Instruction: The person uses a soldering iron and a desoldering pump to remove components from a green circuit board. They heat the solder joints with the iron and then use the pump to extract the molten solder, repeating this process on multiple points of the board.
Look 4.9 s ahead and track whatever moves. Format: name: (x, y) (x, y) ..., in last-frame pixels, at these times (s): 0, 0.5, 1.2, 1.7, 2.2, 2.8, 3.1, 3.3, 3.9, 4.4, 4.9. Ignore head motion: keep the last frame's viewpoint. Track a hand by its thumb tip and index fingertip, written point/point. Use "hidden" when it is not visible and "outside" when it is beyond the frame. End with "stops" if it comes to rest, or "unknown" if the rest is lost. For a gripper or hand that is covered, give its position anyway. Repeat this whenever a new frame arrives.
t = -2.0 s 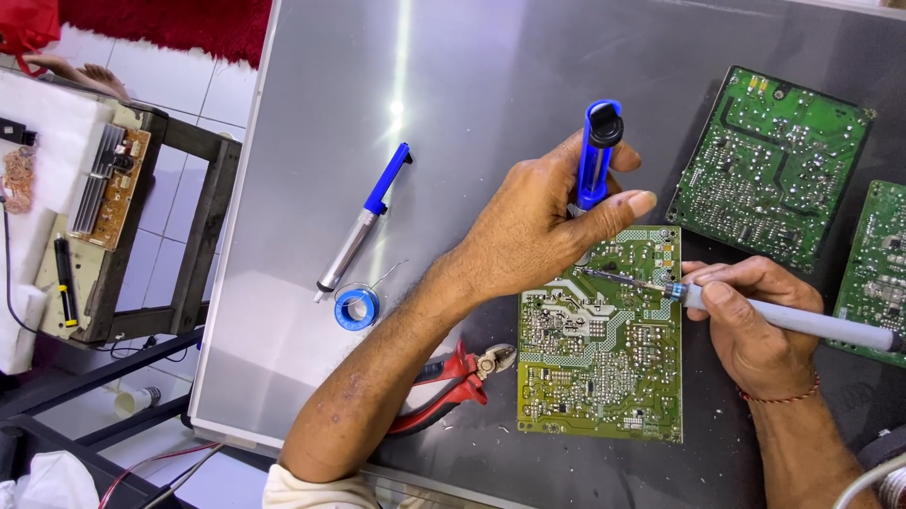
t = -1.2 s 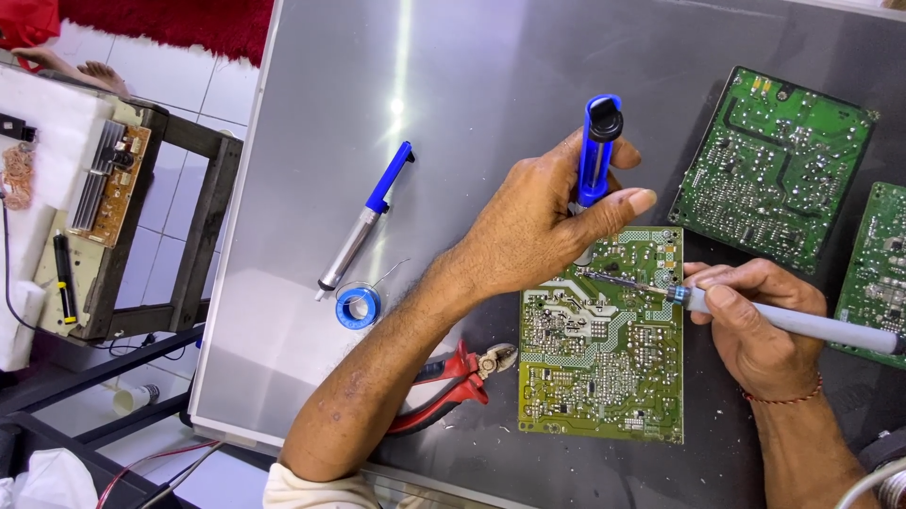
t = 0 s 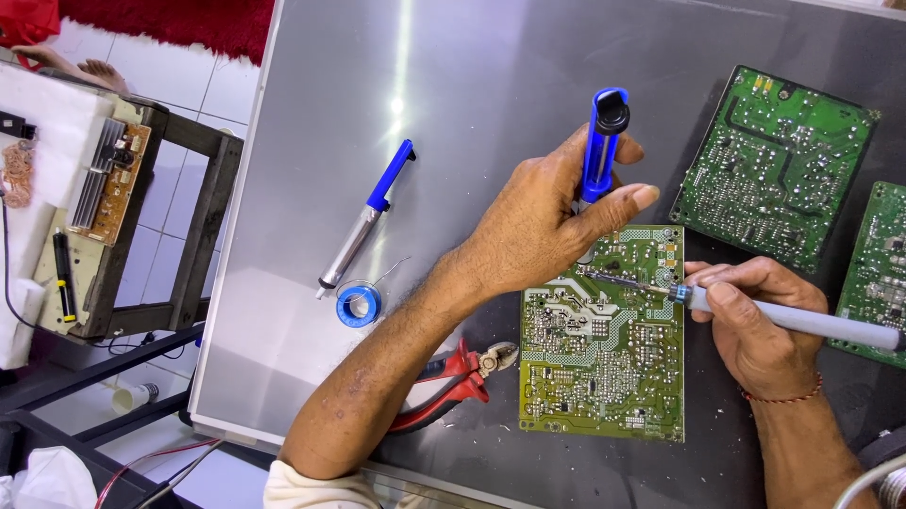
large blue and silver desoldering pump: (597, 178) (603, 181) (603, 178) (619, 173) (604, 162) (599, 157) (603, 164) (602, 167) (606, 171) stops
left hand: (647, 194)/(636, 160) (649, 198)/(643, 153) (648, 190)/(643, 159) (650, 202)/(646, 173) (646, 187)/(642, 170) (635, 167)/(644, 145) (639, 175)/(646, 155) (639, 177)/(647, 155) (642, 181)/(647, 164) (646, 186)/(645, 187) (646, 187)/(643, 193)

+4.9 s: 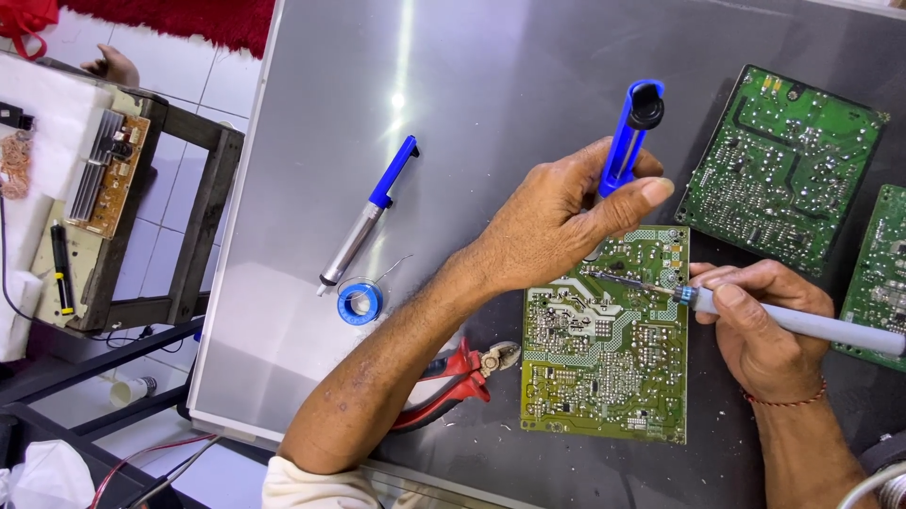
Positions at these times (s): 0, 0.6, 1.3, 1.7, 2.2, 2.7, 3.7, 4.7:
large blue and silver desoldering pump: (617, 177) (619, 181) (619, 180) (616, 178) (603, 174) (599, 171) (620, 169) (613, 167)
left hand: (658, 189)/(653, 194) (661, 195)/(653, 198) (661, 194)/(659, 203) (652, 188)/(653, 191) (643, 179)/(638, 185) (631, 156)/(638, 177) (640, 170)/(668, 177) (633, 165)/(658, 176)

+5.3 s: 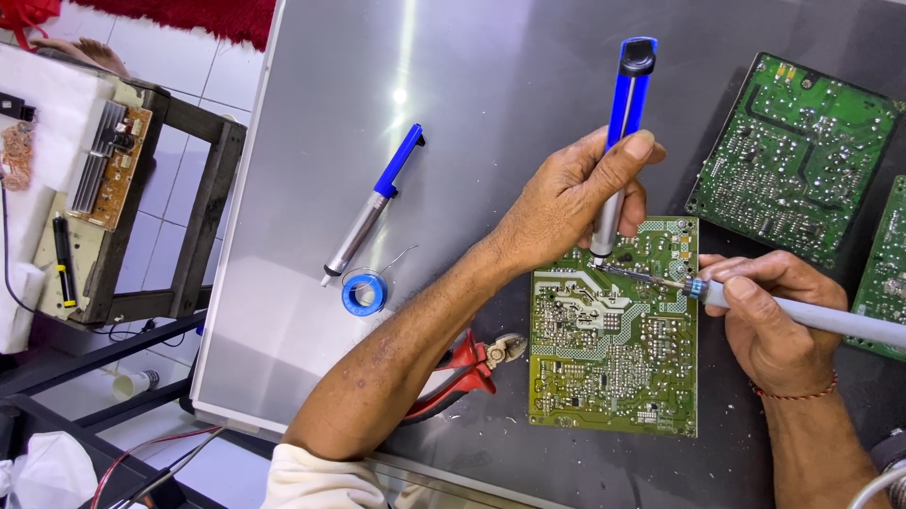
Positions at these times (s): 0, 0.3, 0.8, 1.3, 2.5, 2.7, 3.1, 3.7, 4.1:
large blue and silver desoldering pump: (619, 150) (616, 148) (608, 149) (611, 152) (621, 153) (621, 154) (621, 155) (633, 158) (650, 173)
left hand: (640, 147)/(663, 163) (636, 145)/(658, 164) (629, 139)/(641, 170) (635, 143)/(645, 167) (651, 147)/(663, 151) (653, 149)/(666, 152) (653, 149)/(664, 152) (670, 160)/(682, 164) (686, 183)/(693, 186)

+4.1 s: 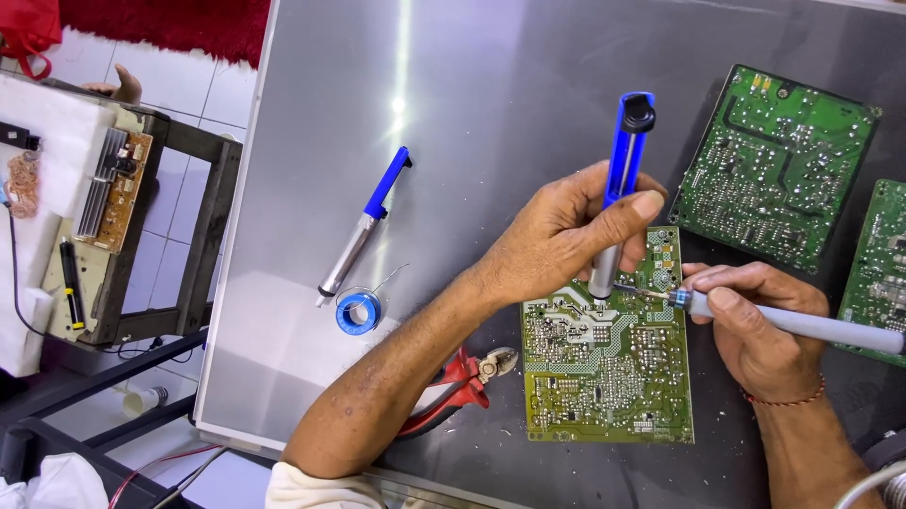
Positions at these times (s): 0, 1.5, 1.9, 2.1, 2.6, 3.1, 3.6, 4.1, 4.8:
large blue and silver desoldering pump: (619, 197) (626, 215) (622, 213) (620, 210) (618, 211) (610, 211) (613, 218) (607, 201) (605, 206)
left hand: (651, 208)/(662, 207) (658, 225)/(660, 224) (652, 221)/(656, 220) (649, 218)/(657, 218) (647, 216)/(649, 223) (642, 213)/(623, 236) (643, 215)/(630, 238) (642, 202)/(638, 219) (644, 235)/(660, 211)

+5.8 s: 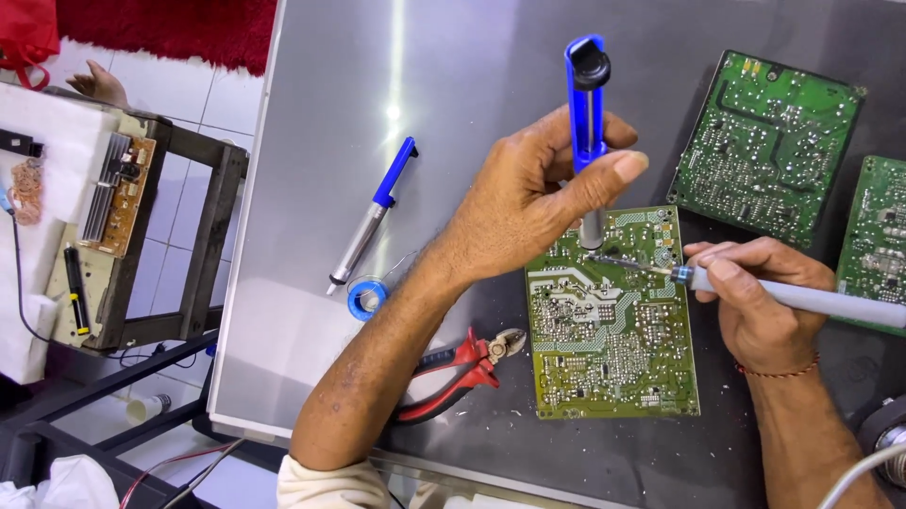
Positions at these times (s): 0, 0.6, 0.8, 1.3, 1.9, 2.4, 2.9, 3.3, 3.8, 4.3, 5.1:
large blue and silver desoldering pump: (589, 156) (584, 147) (581, 147) (553, 152) (510, 139) (508, 130) (542, 137) (555, 165) (550, 177) (546, 185) (524, 186)
left hand: (630, 165)/(632, 147) (622, 151)/(622, 145) (617, 149)/(617, 143) (585, 151)/(595, 128) (470, 84)/(533, 168) (500, 86)/(511, 12) (571, 135)/(556, 83) (591, 163)/(564, 105) (585, 175)/(559, 125) (573, 179)/(552, 143) (549, 182)/(524, 144)

